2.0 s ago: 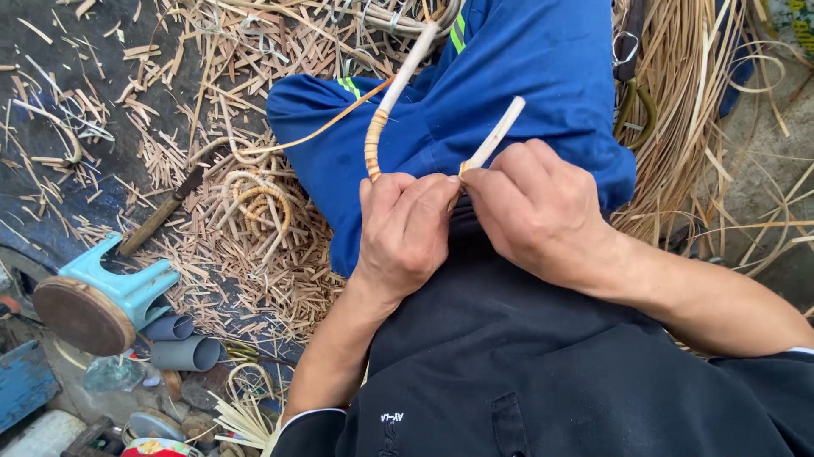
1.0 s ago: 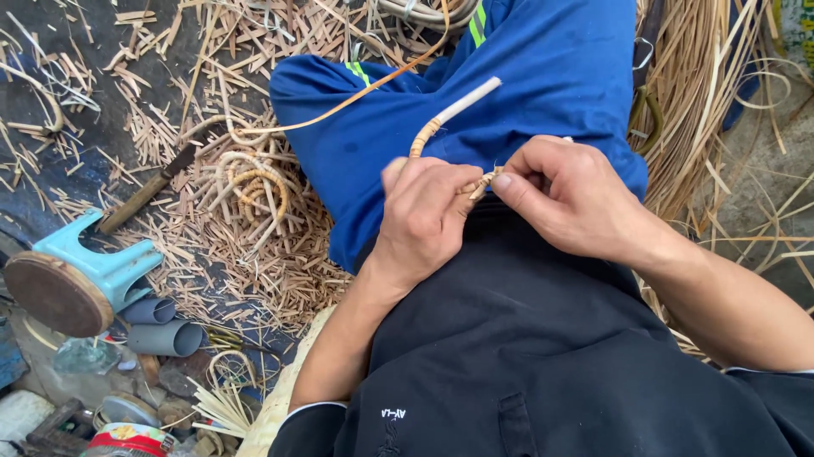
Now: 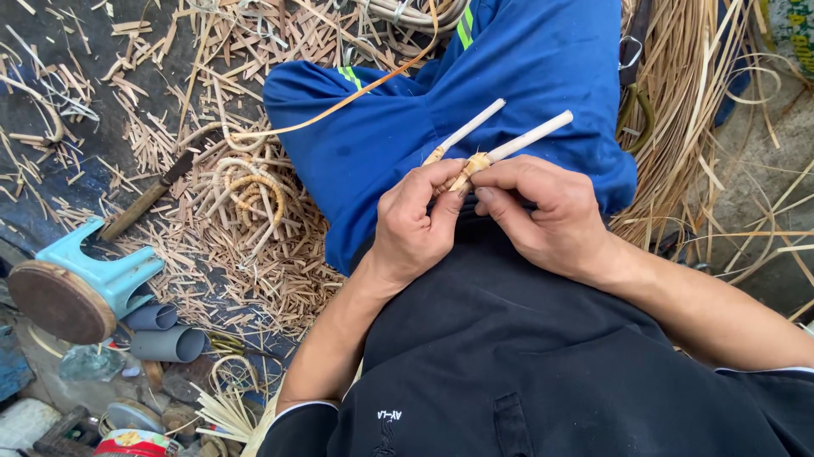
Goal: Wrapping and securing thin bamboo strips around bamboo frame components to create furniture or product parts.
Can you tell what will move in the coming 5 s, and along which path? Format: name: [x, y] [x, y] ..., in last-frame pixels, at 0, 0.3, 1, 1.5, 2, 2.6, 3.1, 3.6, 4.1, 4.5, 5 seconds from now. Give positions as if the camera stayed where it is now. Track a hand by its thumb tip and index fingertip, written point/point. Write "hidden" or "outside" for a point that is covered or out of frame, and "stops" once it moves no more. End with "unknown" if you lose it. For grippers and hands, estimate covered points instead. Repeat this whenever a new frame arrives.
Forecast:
U-shaped bamboo rod wrapped with strip: [460, 173] [457, 183] [463, 185] [466, 183] [460, 172] [451, 156] [456, 166] [446, 174] [420, 266] [424, 240] [435, 252]
left hand: [460, 186]/[455, 165] [463, 179]/[465, 170] [474, 195]/[474, 172] [476, 193]/[475, 177] [461, 189]/[458, 164] [441, 171]/[440, 156] [449, 195]/[432, 182] [464, 206]/[447, 192] [408, 263]/[421, 257] [411, 235]/[425, 231] [426, 242]/[441, 241]
right hand: [483, 193]/[477, 178] [503, 183]/[502, 158] [497, 181]/[499, 185] [498, 179]/[499, 186] [481, 173]/[484, 173] [460, 167]/[466, 165] [473, 166]/[483, 154] [483, 164]/[472, 164] [441, 261]/[449, 263] [455, 248]/[460, 236] [453, 256]/[483, 240]

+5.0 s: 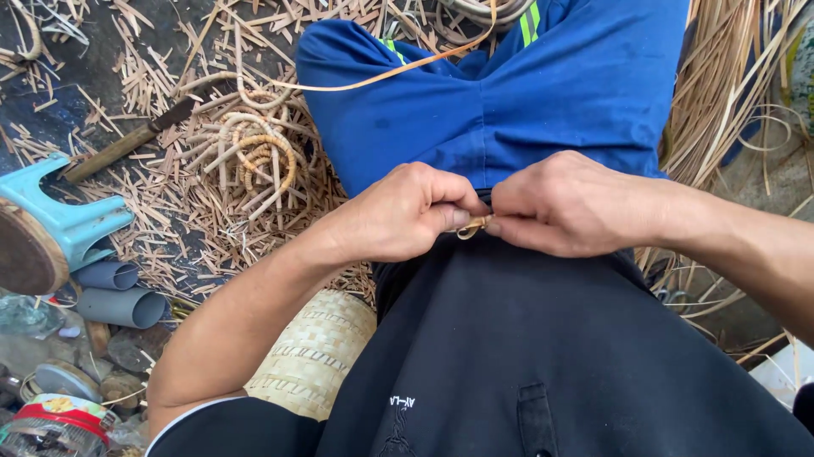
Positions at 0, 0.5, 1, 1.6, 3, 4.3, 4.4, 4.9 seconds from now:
U-shaped bamboo rod wrapped with strip: [474, 226] [495, 229] [511, 219] [531, 212] [535, 230] [419, 96] [416, 89] [400, 89]
brass-handled scissors: [653, 113] [653, 113] [653, 113] [653, 113] [653, 113] hidden hidden [745, 143]
left hand: [467, 214]/[481, 217] [482, 232]/[493, 228] [489, 226]/[509, 225] [493, 201]/[504, 185] [522, 244]/[500, 234] [389, 135]/[395, 100] [387, 137]/[390, 102] [389, 139]/[383, 103]
right hand: [496, 233]/[528, 222] [511, 244]/[541, 236] [548, 225]/[577, 221] [522, 191]/[551, 188] [526, 243]/[570, 249] [661, 112]/[682, 116] [670, 114]/[689, 119] [691, 150]/[718, 166]

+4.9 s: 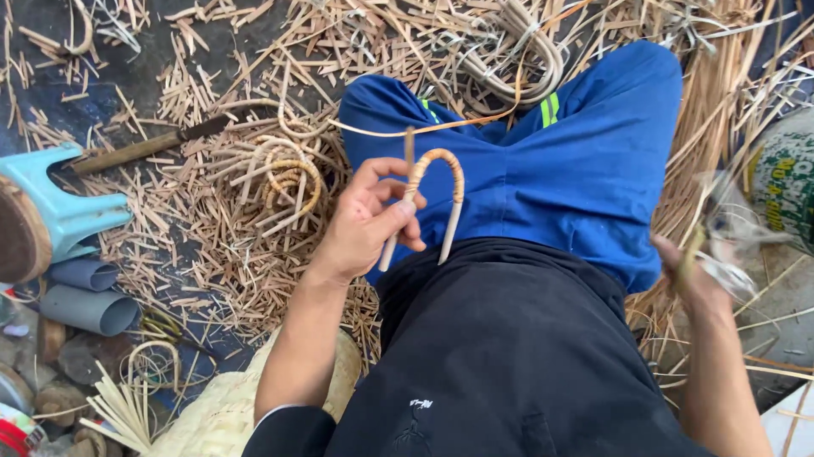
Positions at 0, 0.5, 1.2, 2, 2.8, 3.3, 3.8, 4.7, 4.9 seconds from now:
U-shaped bamboo rod wrapped with strip: [435, 168] [480, 212] [496, 186] [291, 182] [271, 201] stops
brass-handled scissors: [697, 241] [558, 214] [556, 210] hidden hidden hidden hidden hidden hidden
tied bundle of U-shaped bamboo rods: [515, 57] [515, 57] [515, 57] [515, 57] [484, 49] [512, 76] [478, 104] [481, 92] [493, 67]
long thin orange bamboo strip: [471, 122] [471, 122] [471, 122] [471, 122] [490, 69] [557, 66] [565, 88] [467, 168] [462, 196]
bare U-shaped bamboo rod: hidden hidden hidden hidden hidden hidden hidden [473, 177] [465, 210]
left hand: [412, 203]/[410, 170] [478, 219]/[473, 168] [481, 223]/[471, 167] [287, 191]/[284, 184] [363, 198]/[359, 190] [493, 155]/[488, 121] [478, 162]/[475, 142] [461, 149]/[458, 134] [468, 134]/[459, 117]
right hand: [655, 242]/[676, 259] [568, 245]/[593, 198] [562, 230]/[597, 203] [640, 207]/[647, 213] [495, 92]/[510, 93] [510, 128]/[503, 116] [511, 132]/[500, 127] [468, 205]/[481, 194] [462, 235]/[473, 218]

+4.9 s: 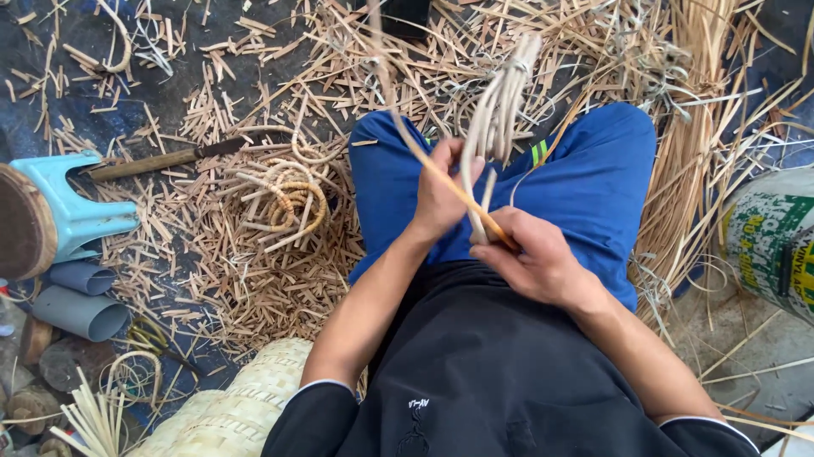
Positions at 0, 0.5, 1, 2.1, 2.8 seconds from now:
tied bundle of U-shaped bamboo rods: [502, 104] [485, 107] [505, 115] stops
long thin orange bamboo strip: [477, 209] [486, 239] [553, 215] [541, 173] [726, 270]
bare U-shaped bamboo rod: [480, 222] [465, 212] [468, 217] [406, 166] [549, 213]
left hand: [479, 159]/[472, 145] [451, 150]/[458, 139] [482, 164]/[491, 163] [415, 115]/[427, 108] [541, 250]/[559, 234]
right hand: [475, 245]/[487, 229] [510, 249]/[514, 223] [567, 242]/[580, 234] [690, 269]/[714, 238] [573, 225]/[570, 211]

